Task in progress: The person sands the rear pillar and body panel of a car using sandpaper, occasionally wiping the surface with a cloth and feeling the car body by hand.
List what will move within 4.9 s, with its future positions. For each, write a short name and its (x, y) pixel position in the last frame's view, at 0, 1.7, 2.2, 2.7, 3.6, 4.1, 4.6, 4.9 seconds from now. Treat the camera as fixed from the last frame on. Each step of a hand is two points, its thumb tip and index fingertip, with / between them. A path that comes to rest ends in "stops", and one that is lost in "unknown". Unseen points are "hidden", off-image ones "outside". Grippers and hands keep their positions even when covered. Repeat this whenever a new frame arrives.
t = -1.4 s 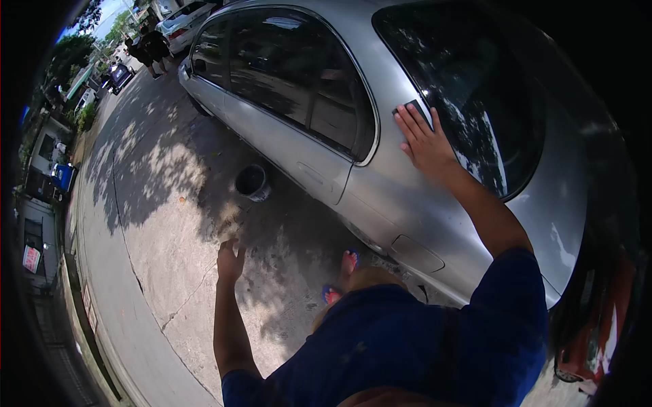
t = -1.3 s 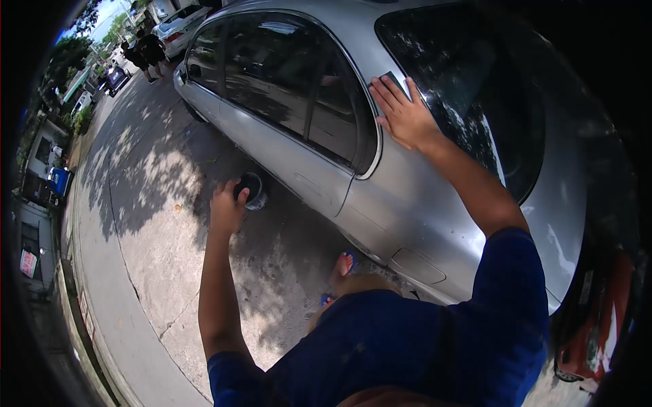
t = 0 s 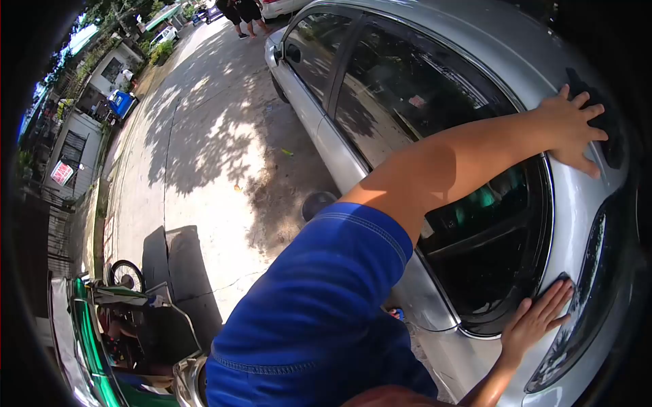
dark gray sandpaper piece: (563, 285) hidden (592, 251) (540, 370) (537, 364) (553, 318) (508, 375) (544, 344)
dark gray cloth: (599, 117) (599, 117) (599, 117) (599, 117) (593, 109) (590, 105) (568, 335) (576, 309)

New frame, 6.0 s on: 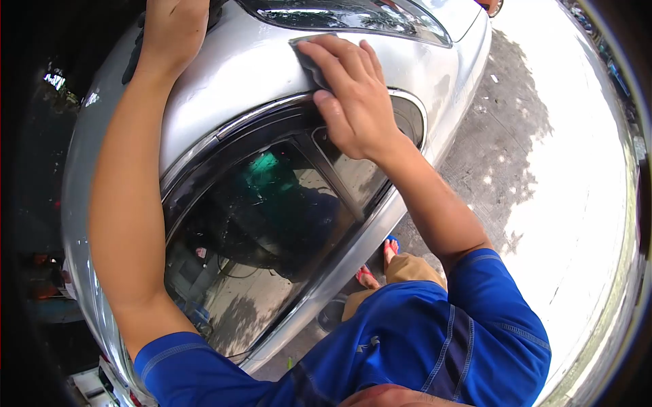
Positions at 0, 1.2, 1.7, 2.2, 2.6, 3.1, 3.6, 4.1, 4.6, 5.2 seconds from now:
dark gray sandpaper piece: (317, 59) (253, 78) (307, 58) (370, 54) (432, 65) (425, 58) (294, 25) (203, 66) (120, 161) (114, 150)
dark gray cloth: (143, 46) (176, 26) stops
left hand: outside outside outside (313, 55)/(316, 4) (313, 109)/(332, 44) (293, 122)/(286, 61) (142, 179)/(105, 148) (115, 192)/(97, 183) (117, 312)/(95, 300) (109, 326)/(99, 321)
right hand: (309, 107)/(293, 55) (319, 134)/(262, 100) (346, 130)/(286, 92) (393, 121)/(355, 75) (416, 100)/(424, 62) (411, 95)/(414, 55) (326, 140)/(278, 57) (257, 155)/(199, 76) (184, 229)/(125, 155) (169, 222)/(124, 148)

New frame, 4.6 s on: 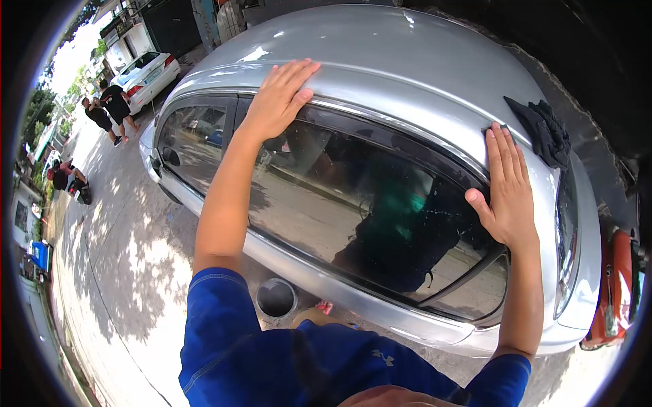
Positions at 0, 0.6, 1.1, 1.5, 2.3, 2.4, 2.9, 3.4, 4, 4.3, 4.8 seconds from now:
dark gray sandpaper piece: (496, 135) (502, 129) (555, 179) (554, 256) (540, 296) (540, 288) (552, 264) (517, 331) (487, 389) (492, 385) (461, 377)
left hand: (314, 93)/(316, 65) (274, 75)/(270, 61) (420, 145)/(438, 106) (578, 204)/(606, 200) (596, 208)/(615, 201) (596, 213)/(614, 201) (588, 206)/(605, 194) (546, 324)/(568, 308) (503, 383)/(496, 379) (498, 377)/(492, 376) (516, 329)/(535, 327)
right hand: (458, 193)/(491, 131) (463, 181)/(492, 128) (511, 188)/(544, 167) (507, 271)/(544, 240) (509, 320)/(533, 289) (507, 316)/(531, 285) (526, 292)/(544, 266) (519, 342)/(520, 332) (485, 399)/(485, 387) (477, 393)/(495, 393) (468, 375)/(470, 365)

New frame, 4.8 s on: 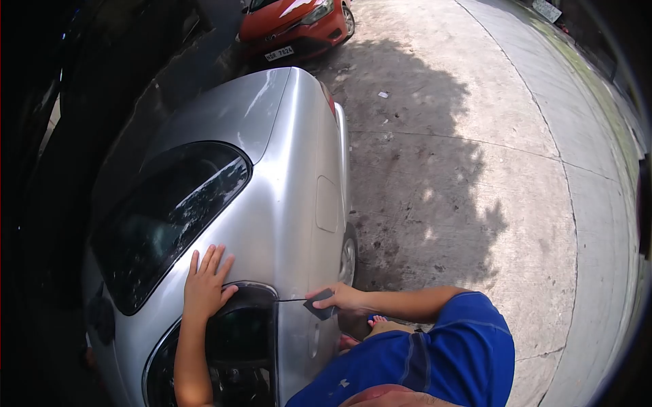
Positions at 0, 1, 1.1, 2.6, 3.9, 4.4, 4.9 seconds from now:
dark gray sandpaper piece: (321, 304) (181, 293) (176, 283) (243, 217) hidden hidden hidden
left hand: (235, 287)/(229, 257) (119, 332)/(106, 334) (119, 331)/(108, 337) (98, 303)/(83, 317) unknown
right hand: (313, 303)/(306, 296) (196, 306)/(176, 286) (194, 304)/(175, 285) (238, 239)/(231, 215) unknown

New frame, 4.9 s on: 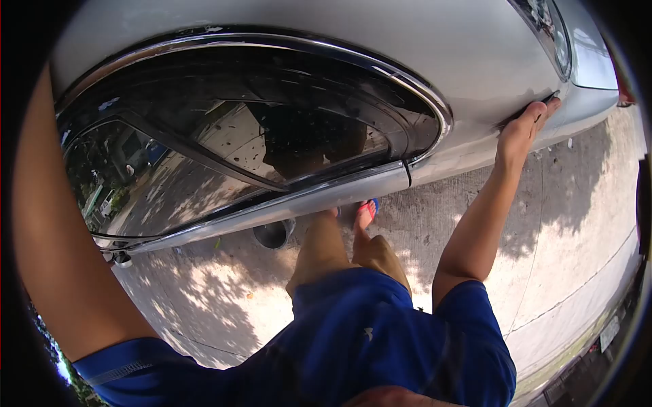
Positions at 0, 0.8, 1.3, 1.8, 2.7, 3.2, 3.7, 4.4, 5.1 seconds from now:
dark gray sandpaper piece: hidden (577, 115) (580, 108) (584, 106) (515, 65) (521, 42) (542, 101) (510, 160) (538, 121)

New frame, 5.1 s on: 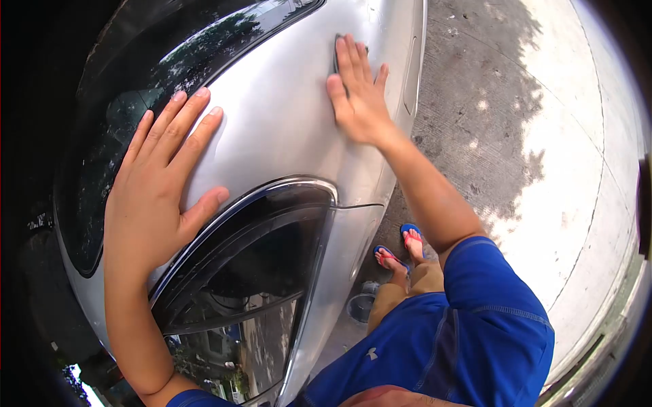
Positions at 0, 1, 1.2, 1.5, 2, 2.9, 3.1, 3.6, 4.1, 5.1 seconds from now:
dark gray sandpaper piece: (348, 56) (339, 115) (351, 4) outside (342, 128) (500, 266) (500, 266) (460, 221) (346, 172) (294, 156)
left hand: (220, 188)/(215, 111) (222, 180)/(210, 106) (215, 184)/(209, 105) (210, 198)/(207, 106) (254, 177)/(241, 77) (350, 154)/(358, 100) (347, 127)/(343, 67) (211, 279)/(190, 228) (128, 343)/(93, 323) (124, 338)/(91, 316)
right hand: (327, 87)/(343, 48) (323, 112)/(334, 66) (324, 40)/(342, 10) (336, 12)/outside (329, 152)/(338, 103) (510, 261)/(506, 253) (507, 261)/(502, 253) (467, 222)/(455, 207) (347, 204)/(331, 176) (327, 195)/(299, 168)

